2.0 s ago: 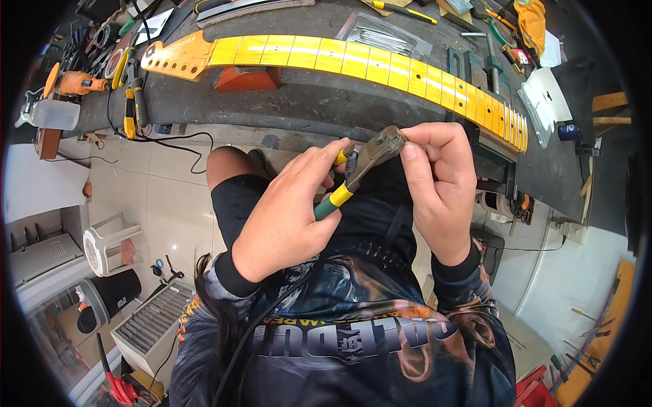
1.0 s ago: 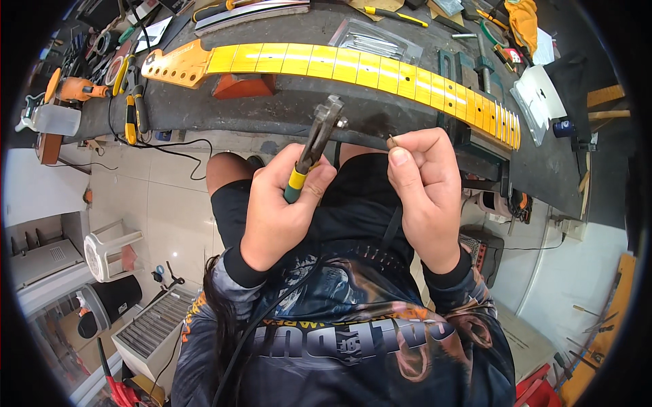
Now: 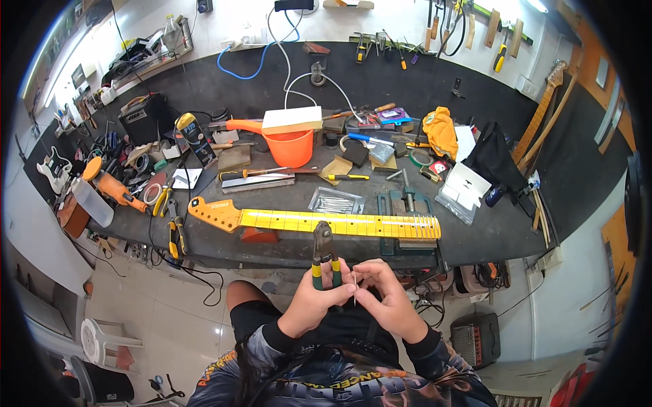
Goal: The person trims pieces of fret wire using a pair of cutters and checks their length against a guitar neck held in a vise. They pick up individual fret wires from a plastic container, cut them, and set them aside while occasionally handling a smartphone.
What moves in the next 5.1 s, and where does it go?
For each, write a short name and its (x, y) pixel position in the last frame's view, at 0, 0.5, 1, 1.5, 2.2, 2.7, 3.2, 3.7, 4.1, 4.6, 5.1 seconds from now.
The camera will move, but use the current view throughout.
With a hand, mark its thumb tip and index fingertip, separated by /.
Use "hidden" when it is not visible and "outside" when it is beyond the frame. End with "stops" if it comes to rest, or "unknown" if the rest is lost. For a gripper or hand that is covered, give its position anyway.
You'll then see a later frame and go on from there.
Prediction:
cutters with green and yellow handles: (324, 256) (322, 252) (317, 252) (331, 247) (342, 280) (338, 274) stops
short piece of fret wire: (354, 287) (353, 284) (348, 282) (374, 267) (415, 227) stops
left hand: (354, 288)/(352, 274) (352, 283)/(347, 267) (347, 282)/(340, 264) (357, 277)/(354, 262) (332, 288)/(340, 267) (322, 280)/(332, 255) (323, 279)/(333, 252) (324, 279)/(333, 250) (323, 280)/(333, 251) (324, 279)/(334, 248) (322, 281)/(334, 254)
right hand: (354, 296)/(356, 268) (354, 309)/(355, 267) (351, 306)/(349, 265) (378, 289)/(377, 249) (422, 243)/(416, 215) (422, 244)/(415, 216) (422, 244)/(415, 215) (422, 244)/(415, 216) (421, 244)/(415, 216) (421, 243)/(411, 219) (417, 242)/(418, 230)

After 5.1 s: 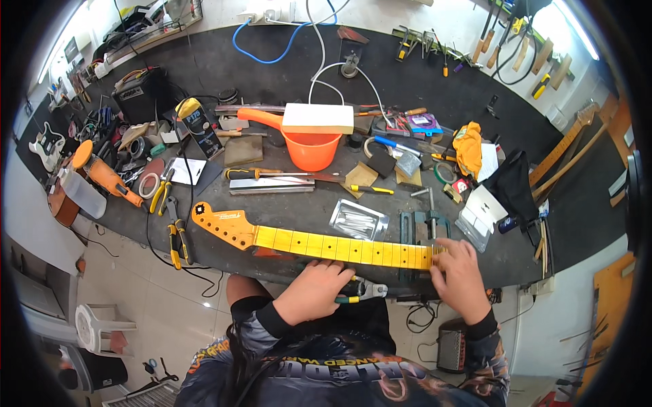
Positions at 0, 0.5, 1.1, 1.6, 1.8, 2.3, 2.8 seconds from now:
right hand: (435, 271)/(439, 260) (452, 28)/(447, 13) outside outside outside outside outside

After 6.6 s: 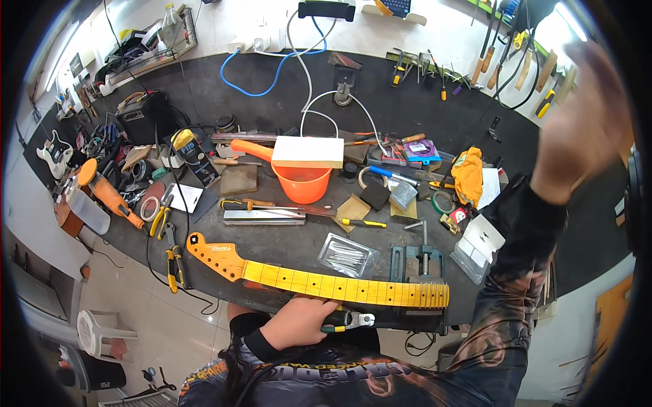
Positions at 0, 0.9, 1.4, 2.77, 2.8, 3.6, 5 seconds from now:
right hand: (571, 67)/(563, 35) outside outside (405, 10)/(402, 5) (405, 9)/(402, 4) (392, 7)/(386, 1) (392, 8)/(387, 1)

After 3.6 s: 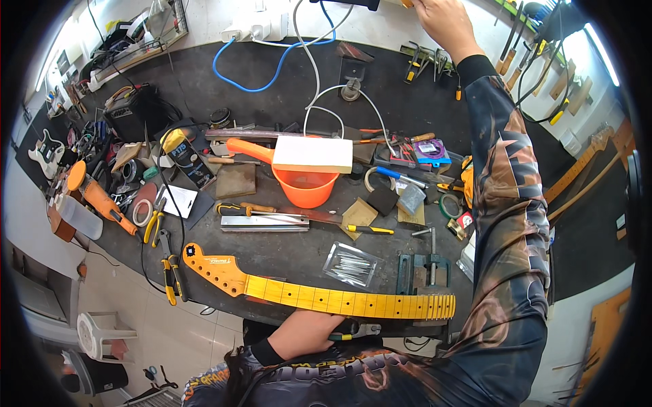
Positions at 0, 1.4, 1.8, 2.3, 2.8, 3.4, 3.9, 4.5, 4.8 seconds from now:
right hand: outside outside (440, 1)/outside (436, 4)/outside (433, 7)/outside (431, 10)/(427, 2) (428, 5)/outside outside (424, 4)/outside

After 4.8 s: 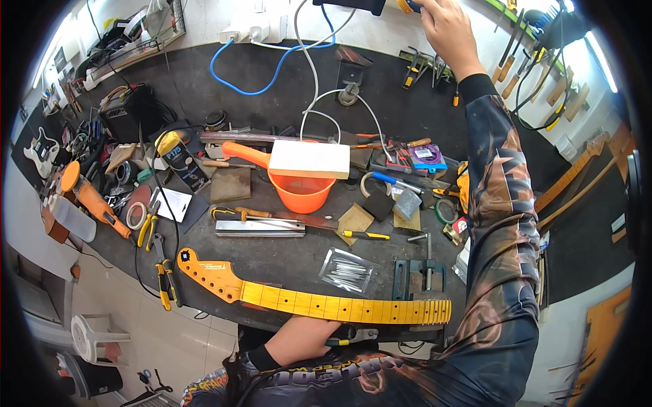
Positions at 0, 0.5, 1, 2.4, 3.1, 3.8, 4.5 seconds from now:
right hand: (425, 9)/(419, 1) (424, 14)/(416, 5) (423, 10)/(420, 7) (424, 11)/(417, 6) (426, 4)/(422, 0) outside outside

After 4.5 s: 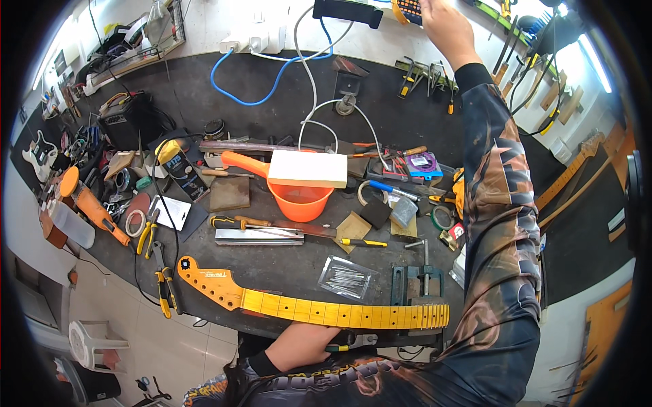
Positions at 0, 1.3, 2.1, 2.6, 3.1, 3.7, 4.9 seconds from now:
right hand: (427, 1)/outside (444, 4)/outside (440, 15)/(440, 6) (442, 19)/(440, 6) (444, 20)/(438, 6) (441, 13)/(439, 5) (431, 31)/(430, 14)

